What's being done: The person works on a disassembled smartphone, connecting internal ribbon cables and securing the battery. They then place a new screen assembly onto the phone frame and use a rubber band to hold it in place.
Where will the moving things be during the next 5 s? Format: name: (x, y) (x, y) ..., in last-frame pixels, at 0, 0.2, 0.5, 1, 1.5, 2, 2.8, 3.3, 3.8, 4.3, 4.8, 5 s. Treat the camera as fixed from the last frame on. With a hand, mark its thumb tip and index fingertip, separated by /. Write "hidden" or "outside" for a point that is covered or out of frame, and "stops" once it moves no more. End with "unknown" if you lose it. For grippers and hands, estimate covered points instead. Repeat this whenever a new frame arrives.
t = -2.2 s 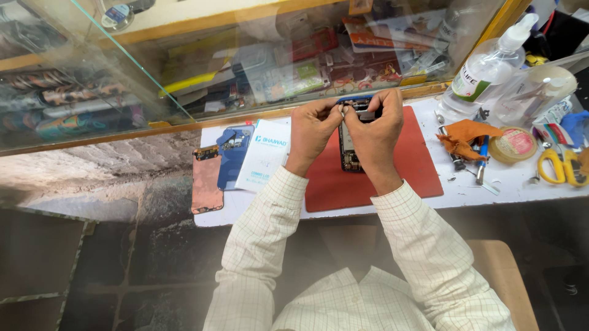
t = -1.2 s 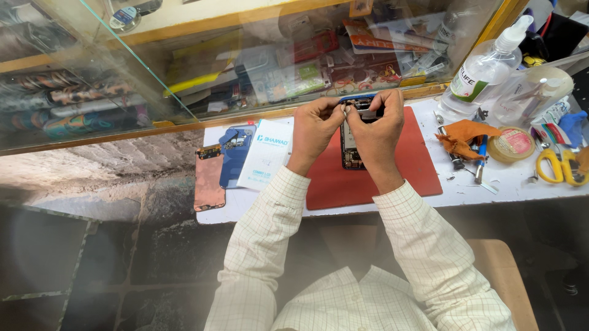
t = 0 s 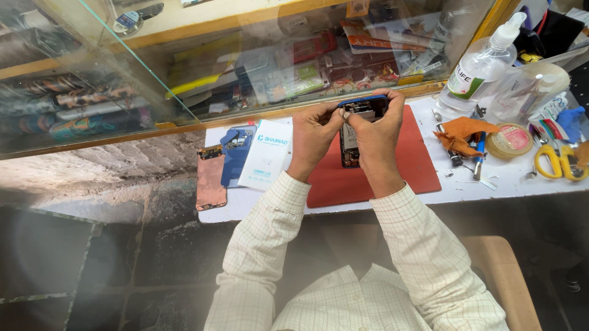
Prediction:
opened blue-framed smartphone: (354, 131) (355, 131) (355, 131) (354, 131) (354, 132) (355, 131) (355, 132) (354, 131) (359, 128) (359, 130) (340, 166) (341, 170)
left hand: (342, 111)/(344, 103) (343, 111)/(345, 104) (343, 110)/(345, 103) (343, 109)/(345, 103) (342, 109)/(344, 104) (342, 109)/(344, 105) (342, 109)/(344, 102) (340, 109)/(344, 103) (334, 112)/(344, 102) (357, 123)/(354, 102) (349, 154)/(360, 144) (351, 156)/(359, 148)
right hand: (346, 110)/(373, 92) (345, 109)/(376, 93) (346, 109)/(375, 93) (345, 108)/(375, 94) (344, 109)/(373, 90) (348, 108)/(373, 91) (345, 109)/(373, 92) (348, 106)/(376, 87) (348, 107)/(379, 83) (360, 101)/(385, 81) (390, 153)/(391, 141) (391, 160)/(390, 152)

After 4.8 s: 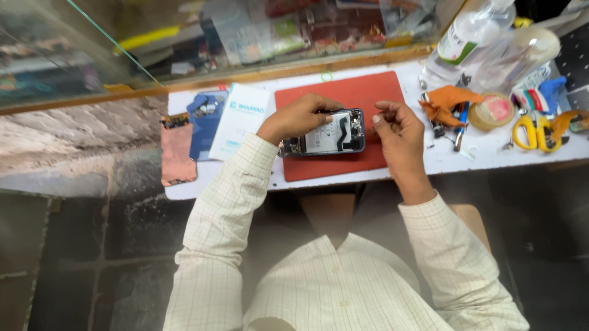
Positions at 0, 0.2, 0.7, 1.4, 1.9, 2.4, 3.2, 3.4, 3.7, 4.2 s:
left hand: (332, 120)/(344, 109) (333, 122)/(342, 113) (338, 129)/(347, 113) (351, 149)/(342, 123) (353, 150)/(352, 128) (352, 168)/(344, 111) (352, 165)/(342, 115) (352, 164)/(342, 117) (352, 166)/(340, 121) (352, 167)/(341, 122)
right hand: (375, 118)/(376, 105) (375, 125)/(375, 117) (364, 127)/(363, 120) (366, 128)/(359, 125) (364, 128)/(359, 124) (357, 126)/(362, 122) (358, 124)/(363, 122) (358, 124)/(362, 121) (370, 127)/(361, 123) (369, 127)/(360, 124)

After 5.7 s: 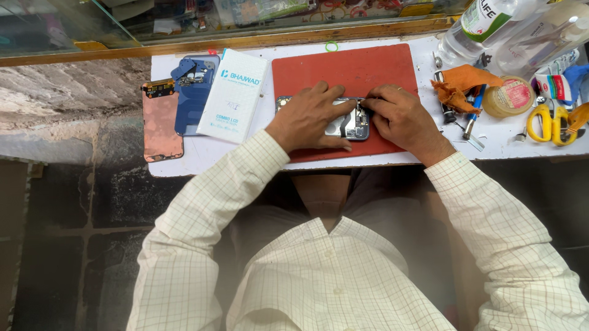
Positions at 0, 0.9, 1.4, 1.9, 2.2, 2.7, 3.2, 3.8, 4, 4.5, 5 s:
left hand: (350, 151)/(352, 101) (323, 150)/(355, 102) (325, 150)/(356, 102) (326, 151)/(356, 102) (328, 148)/(343, 99) (328, 147)/(336, 101) stops
right hand: (374, 113)/(366, 103) (373, 112)/(364, 103) (366, 112)/(360, 105) (363, 115)/(359, 106) (376, 113)/(364, 102) (372, 114)/(362, 103) (366, 112)/(359, 98) (368, 117)/(359, 101) (376, 112)/(363, 100) (370, 117)/(361, 103) (371, 116)/(362, 103)

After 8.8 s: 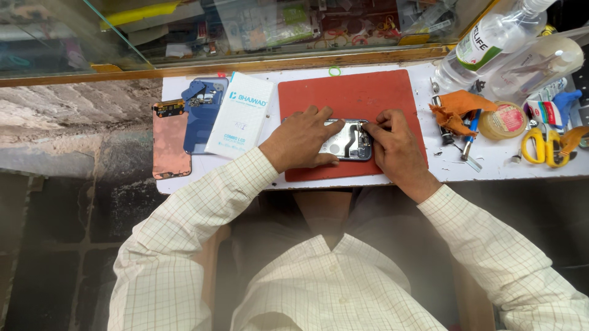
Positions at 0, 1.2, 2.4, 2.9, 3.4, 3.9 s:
opened blue-framed smartphone: (326, 140) (338, 137) (353, 82) (357, 82) (363, 86) (366, 86)
left hand: (336, 165)/(340, 122) (304, 137)/(307, 126) (332, 46)/(336, 23) (343, 52)/(347, 34) (354, 59)/(357, 38) (349, 55)/(359, 37)
right hand: (375, 138)/(366, 124) (371, 145)/(376, 130) (361, 70)/(371, 54) (383, 58)/(398, 28) (390, 59)/(398, 39) (393, 57)/(401, 38)

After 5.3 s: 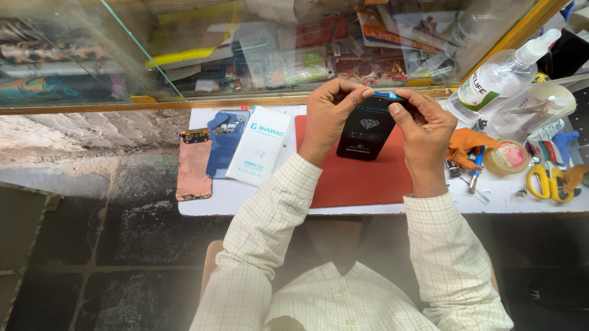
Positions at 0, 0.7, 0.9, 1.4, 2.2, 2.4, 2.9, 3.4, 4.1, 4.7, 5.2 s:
opened blue-framed smartphone: (368, 126) (355, 124) (349, 125) (363, 136) (367, 139) (367, 140) (367, 141) (371, 144) (370, 141) (375, 142) (369, 140)
left hand: (364, 93)/(364, 90) (352, 107)/(355, 88) (346, 104)/(350, 87) (350, 109)/(349, 99) (347, 134)/(348, 126) (347, 136)/(348, 128) (349, 138)/(351, 130) (347, 140)/(353, 132) (351, 140)/(352, 131) (344, 135)/(329, 107) (347, 140)/(349, 130)
right hand: (392, 106)/(398, 90) (369, 134)/(372, 117) (362, 135)/(361, 126) (378, 141)/(375, 133) (379, 137)/(380, 126) (385, 139)/(381, 128) (367, 136)/(383, 134) (337, 135)/(364, 117) (378, 104)/(397, 80) (288, 114)/(301, 76) (386, 97)/(397, 73)

